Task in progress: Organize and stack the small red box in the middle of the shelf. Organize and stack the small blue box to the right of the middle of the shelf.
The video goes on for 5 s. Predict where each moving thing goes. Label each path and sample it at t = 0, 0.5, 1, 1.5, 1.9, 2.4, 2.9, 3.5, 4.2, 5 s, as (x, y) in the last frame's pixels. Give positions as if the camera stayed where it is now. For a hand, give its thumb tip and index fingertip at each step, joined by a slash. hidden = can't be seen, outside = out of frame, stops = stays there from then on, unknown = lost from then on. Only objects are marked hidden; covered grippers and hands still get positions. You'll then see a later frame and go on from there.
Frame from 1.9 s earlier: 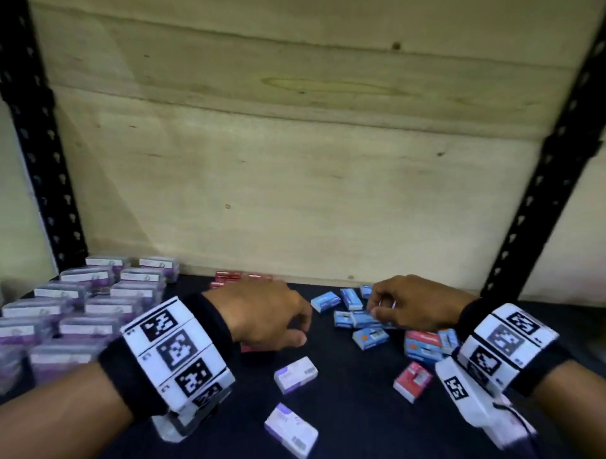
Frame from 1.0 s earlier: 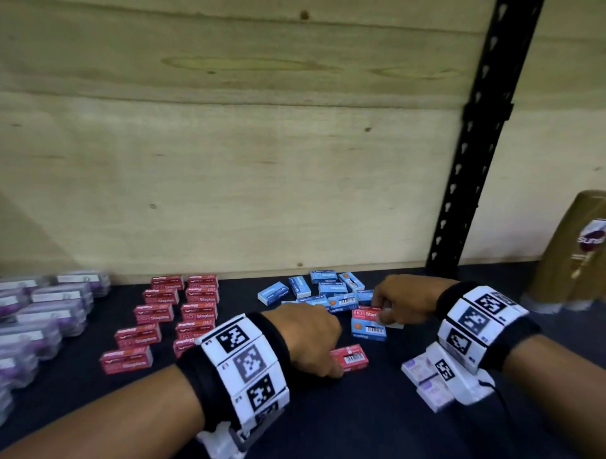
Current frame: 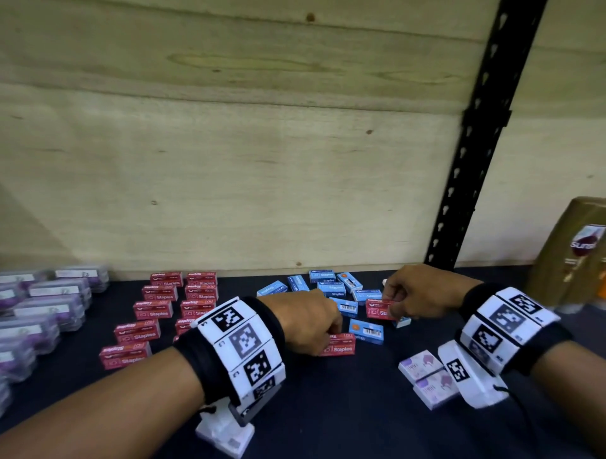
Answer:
small red staples box: (338, 345) (322, 333) (149, 348) (105, 386) (89, 395) hidden hidden hidden hidden hidden
small red staples box: (381, 309) (365, 309) (245, 326) (193, 364) (202, 364) (202, 364) (202, 364) hidden hidden hidden
small white and purple box: (233, 372) (233, 372) (233, 372) (233, 372) (233, 372) (240, 370) (354, 303) (448, 303) (454, 306) hidden
small white and purple box: (232, 438) (232, 438) (232, 438) (232, 438) (232, 438) (228, 432) (298, 345) (426, 304) (427, 309) hidden
left hand: (328, 336)/(339, 334) (312, 321)/(327, 318) (138, 332)/(160, 328) (90, 366)/(118, 365) (136, 356)/(142, 349) (223, 446)/(238, 404) (299, 356)/(295, 334) (426, 309)/(413, 297) (374, 286)/(355, 278) (278, 298)/(265, 285)
right hand: (388, 315)/(388, 311) (368, 312)/(365, 304) (250, 328)/(245, 322) (189, 367)/(185, 357) (221, 352)/(218, 341) (256, 376)/(245, 352) (366, 303)/(364, 291) (448, 308)/(470, 301) (415, 284)/(420, 274) (323, 274)/(328, 270)

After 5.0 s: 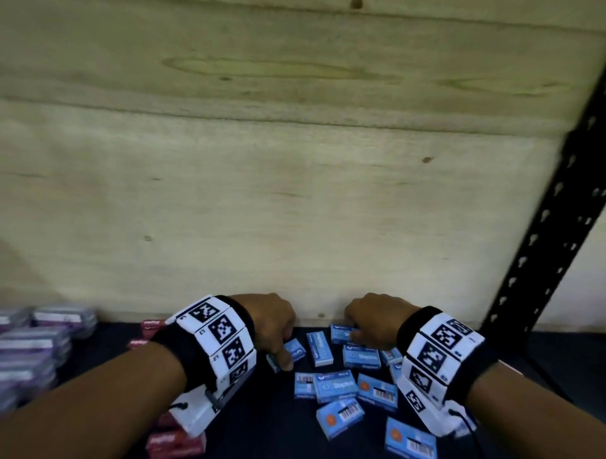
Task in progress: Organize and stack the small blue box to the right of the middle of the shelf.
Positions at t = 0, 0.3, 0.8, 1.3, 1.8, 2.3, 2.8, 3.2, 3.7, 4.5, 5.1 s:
small blue staples box: (289, 353) (289, 351) (280, 330) (278, 329) (282, 332) hidden hidden hidden (282, 336) stops
small blue staples box: (320, 348) (320, 348) (320, 348) (320, 348) (320, 348) (333, 352) (332, 357) (333, 357) (344, 346) stops
small blue staples box: (335, 385) (335, 385) (335, 385) (335, 385) (335, 385) (338, 386) (328, 389) (310, 374) (291, 353) hidden hidden
small blue staples box: (305, 384) (305, 384) (305, 384) (305, 384) (305, 384) (305, 384) (305, 384) (305, 384) (305, 384) (310, 389) (305, 397)
small blue staples box: (362, 357) (362, 357) (362, 357) (362, 357) (362, 357) (362, 357) (362, 357) (362, 357) (362, 357) (363, 366) (368, 370)
left hand: (292, 369)/(277, 343) (289, 369)/(300, 335) (282, 333)/(282, 316) (268, 332)/(266, 317) (270, 341)/(269, 321) (330, 393)/(309, 364) (322, 403)/(314, 377) (302, 385)/(295, 362) (283, 360)/(278, 342) (306, 396)/(308, 376) (299, 405)/(306, 386)
right hand: (351, 334)/(357, 326) (351, 339)/(353, 320) (346, 325)/(345, 316) (330, 344)/(302, 327) (330, 350)/(303, 325) (337, 353)/(334, 326) (337, 357)/(342, 347) (338, 354)/(331, 344) (351, 343)/(348, 331) (367, 372)/(349, 352) (369, 374)/(357, 357)

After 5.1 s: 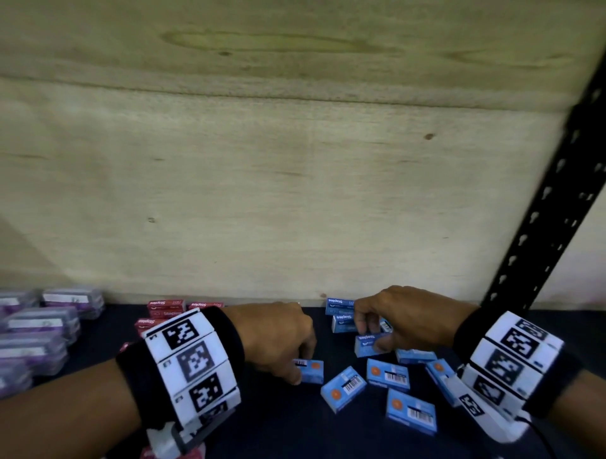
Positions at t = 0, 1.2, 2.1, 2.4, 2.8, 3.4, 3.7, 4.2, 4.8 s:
small blue staples box: (309, 371) (288, 352) (288, 360) (287, 362) (287, 367) (285, 375) stops
small blue staples box: (370, 344) (348, 340) stops
small blue staples box: (343, 389) (343, 389) (343, 389) (347, 383) (341, 392) (284, 394) (287, 395) (295, 387) (298, 389)
small blue staples box: (387, 375) (387, 375) (387, 375) (385, 371) (380, 372) (362, 367) (361, 367) (354, 367) (350, 366)
left hand: (303, 377)/(310, 360) (297, 347)/(313, 328) (285, 362)/(289, 331) (355, 404)/(324, 367) (336, 408)/(320, 382) (282, 390)/(277, 388) (283, 405)/(274, 390) (287, 387)/(275, 377) (300, 400)/(289, 349)
right hand: (371, 348)/(359, 332) (347, 340)/(323, 327) (351, 344)/(351, 325) (379, 385)/(384, 359) (373, 389)/(378, 363) (353, 363)/(354, 370) (356, 369)/(363, 366) (359, 378)/(364, 362) (389, 371)/(391, 354)

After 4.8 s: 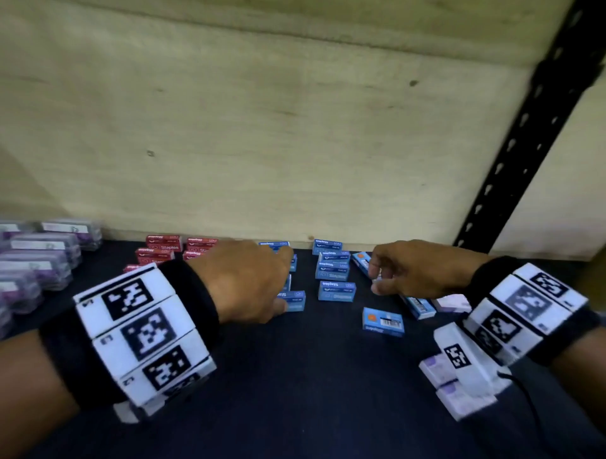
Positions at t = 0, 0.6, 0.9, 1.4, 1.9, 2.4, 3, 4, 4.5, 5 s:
small blue staples box: (383, 321) (387, 323) (386, 328) (324, 335) (269, 320) (279, 320) stops
small blue staples box: (418, 305) (412, 300) (421, 304) (387, 320) (338, 311) (341, 315) stops
small blue staples box: (363, 262) (363, 262) (363, 262) (363, 262) (363, 262) (363, 262) (363, 262) (363, 272) (375, 267) (366, 253)
small blue staples box: (389, 282) (389, 282) (389, 282) (389, 282) (389, 282) (389, 282) (389, 282) (389, 282) (402, 278) (412, 264)
left hand: (291, 302)/(282, 266) (381, 327)/(366, 304) (379, 327)/(357, 319) (320, 325)/(302, 329) (266, 310)/(254, 311) (275, 313)/(266, 312) (335, 264)/(335, 262) (362, 267)/(375, 253) (383, 257)/(381, 257) (377, 235)/(375, 237)
right hand: (368, 288)/(369, 277) (410, 321)/(410, 291) (431, 302)/(424, 303) (405, 313)/(390, 316) (352, 303)/(341, 299) (355, 308)/(349, 303) (412, 284)/(409, 276) (408, 292)/(408, 271) (407, 282)/(411, 271) (418, 264)/(423, 259)

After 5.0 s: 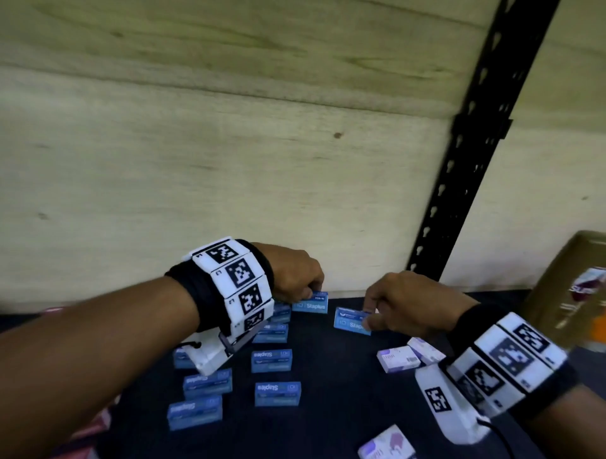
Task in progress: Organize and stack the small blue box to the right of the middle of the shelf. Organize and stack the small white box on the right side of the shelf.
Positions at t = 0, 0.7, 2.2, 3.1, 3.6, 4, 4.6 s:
small white and purple box: (366, 319) (366, 319) (366, 319) (366, 319) (375, 317) (351, 312) (334, 309)
small white and purple box: (403, 323) (403, 323) (403, 323) (403, 323) (401, 323) (395, 319) (378, 312)
small blue staples box: (311, 303) (196, 455) outside hidden hidden hidden hidden
small blue staples box: (352, 321) (291, 410) (277, 428) hidden hidden hidden hidden
left hand: (314, 291)/(315, 290) (194, 438)/(195, 440) outside/(195, 409) (353, 323)/(336, 307) (375, 330)/(363, 306) (364, 322)/(363, 308) (324, 304)/(320, 296)
right hand: (358, 321)/(364, 314) (303, 427)/(312, 417) outside/(293, 419) (408, 321)/(421, 321) (408, 334)/(412, 321) (402, 332)/(401, 315) (380, 312)/(377, 302)

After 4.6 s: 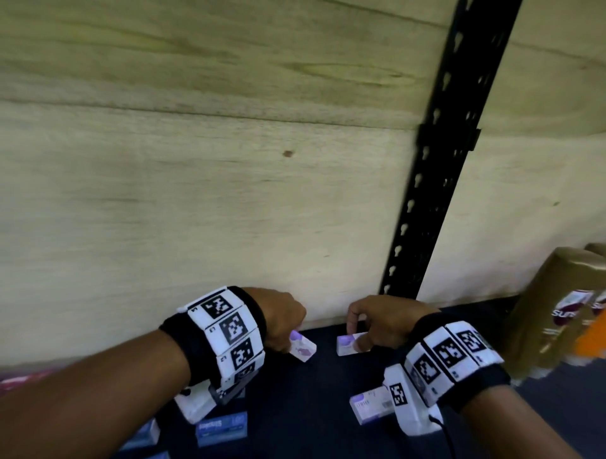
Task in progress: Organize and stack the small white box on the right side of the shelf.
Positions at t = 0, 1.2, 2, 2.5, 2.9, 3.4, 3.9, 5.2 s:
small white and purple box: hidden (403, 389) (367, 366) (362, 365) (363, 371) stops
small white and purple box: (371, 404) (382, 403) (317, 379) (316, 377) (316, 393) (316, 420) stops
left hand: (289, 342)/(286, 330) (383, 429)/(355, 385) (309, 368)/(295, 368) (313, 362)/(303, 343) outside/(341, 457) outside outside outside
right hand: (352, 345)/(349, 333) (404, 397)/(405, 372) (377, 362)/(374, 364) (369, 362)/(358, 356) (374, 402)/(383, 391) outside outside outside

